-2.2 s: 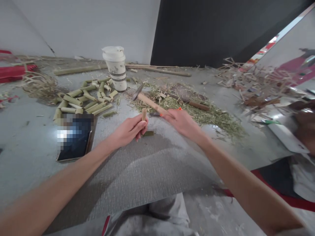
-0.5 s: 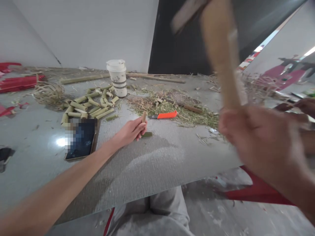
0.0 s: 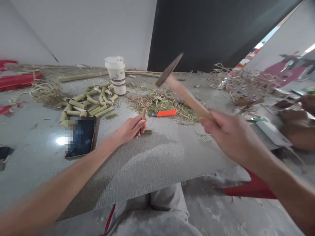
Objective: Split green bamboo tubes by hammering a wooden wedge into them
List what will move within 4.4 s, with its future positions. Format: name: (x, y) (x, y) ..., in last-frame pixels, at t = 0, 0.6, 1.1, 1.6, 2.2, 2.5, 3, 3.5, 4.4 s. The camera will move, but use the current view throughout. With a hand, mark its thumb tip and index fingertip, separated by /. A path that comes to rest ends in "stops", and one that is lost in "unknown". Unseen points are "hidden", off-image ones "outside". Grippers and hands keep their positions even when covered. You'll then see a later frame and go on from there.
wooden-handled hammer: (186, 96) (162, 105) (142, 114) (141, 113) (159, 102) (157, 108) (161, 106) (163, 105) (164, 111)
pale wooden wedge stick: (143, 117) (144, 117) (138, 119) (140, 117) (136, 117) (136, 117) (137, 118) stops
green bamboo tube: (144, 132) (144, 132) (139, 135) stops
left hand: (147, 119)/(144, 127) (147, 121)/(146, 126) (143, 119)/(142, 124) (144, 121)/(142, 125) (142, 117)/(139, 124) (142, 118)/(139, 126) (143, 119)/(139, 127) (144, 120)/(140, 128) (144, 123)/(140, 132)
right hand: (199, 119)/(215, 131) (173, 120)/(180, 127) (147, 137)/(149, 133) (146, 133)/(147, 131) (170, 120)/(180, 127) (167, 127)/(177, 134) (171, 126)/(180, 134) (173, 126)/(181, 134) (193, 118)/(205, 132)

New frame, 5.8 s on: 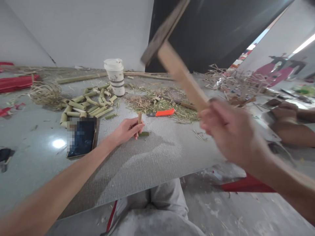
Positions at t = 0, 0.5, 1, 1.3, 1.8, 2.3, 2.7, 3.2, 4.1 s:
wooden-handled hammer: (183, 77) (164, 110) (207, 58) (185, 83) (181, 84) (150, 107) (138, 109) (138, 113) (138, 113)
pale wooden wedge stick: (139, 121) (140, 120) (140, 120) (140, 120) (140, 121) (141, 121) (141, 118) (145, 123) (153, 118)
green bamboo tube: (141, 134) (141, 134) (141, 134) (141, 134) (141, 134) (141, 134) (141, 134) (139, 126) (136, 113)
left hand: (145, 125)/(141, 132) (145, 123)/(141, 131) (145, 123)/(141, 131) (145, 124)/(141, 131) (145, 124)/(142, 131) (145, 124)/(141, 132) (145, 124)/(141, 132) (138, 122)/(138, 123) (142, 119)/(139, 122)
right hand: (197, 115)/(208, 129) (190, 118)/(203, 129) (207, 105)/(211, 120) (198, 113)/(206, 127) (194, 110)/(202, 123) (161, 113)/(164, 118) (147, 112)/(147, 113) (141, 115)/(148, 127) (148, 117)/(157, 124)

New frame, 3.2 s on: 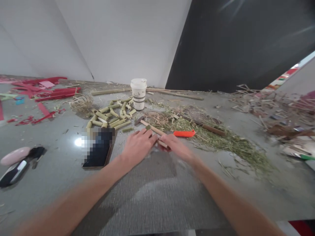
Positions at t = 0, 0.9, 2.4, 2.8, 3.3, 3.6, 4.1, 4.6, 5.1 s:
pale wooden wedge stick: (161, 143) (170, 141) (171, 146) (168, 149) (174, 144) (174, 144) (168, 149) (169, 144) (168, 138)
green bamboo tube: (154, 147) (153, 134) (153, 135) (153, 135) (154, 136) (154, 136) (153, 136) (155, 133) (149, 132)
left hand: (153, 140)/(153, 142) (158, 138)/(155, 141) (154, 140)/(152, 141) (148, 144)/(149, 142) (161, 144)/(159, 142) (161, 146)/(158, 145) (149, 144)/(150, 141) (156, 141)/(154, 139) (153, 137)/(151, 135)
right hand: (158, 135)/(164, 149) (166, 138)/(175, 149) (159, 138)/(166, 149) (158, 139)/(163, 151) (161, 136)/(167, 148) (162, 137)/(167, 148) (159, 138)/(164, 151) (160, 135)/(165, 147) (158, 131)/(162, 143)

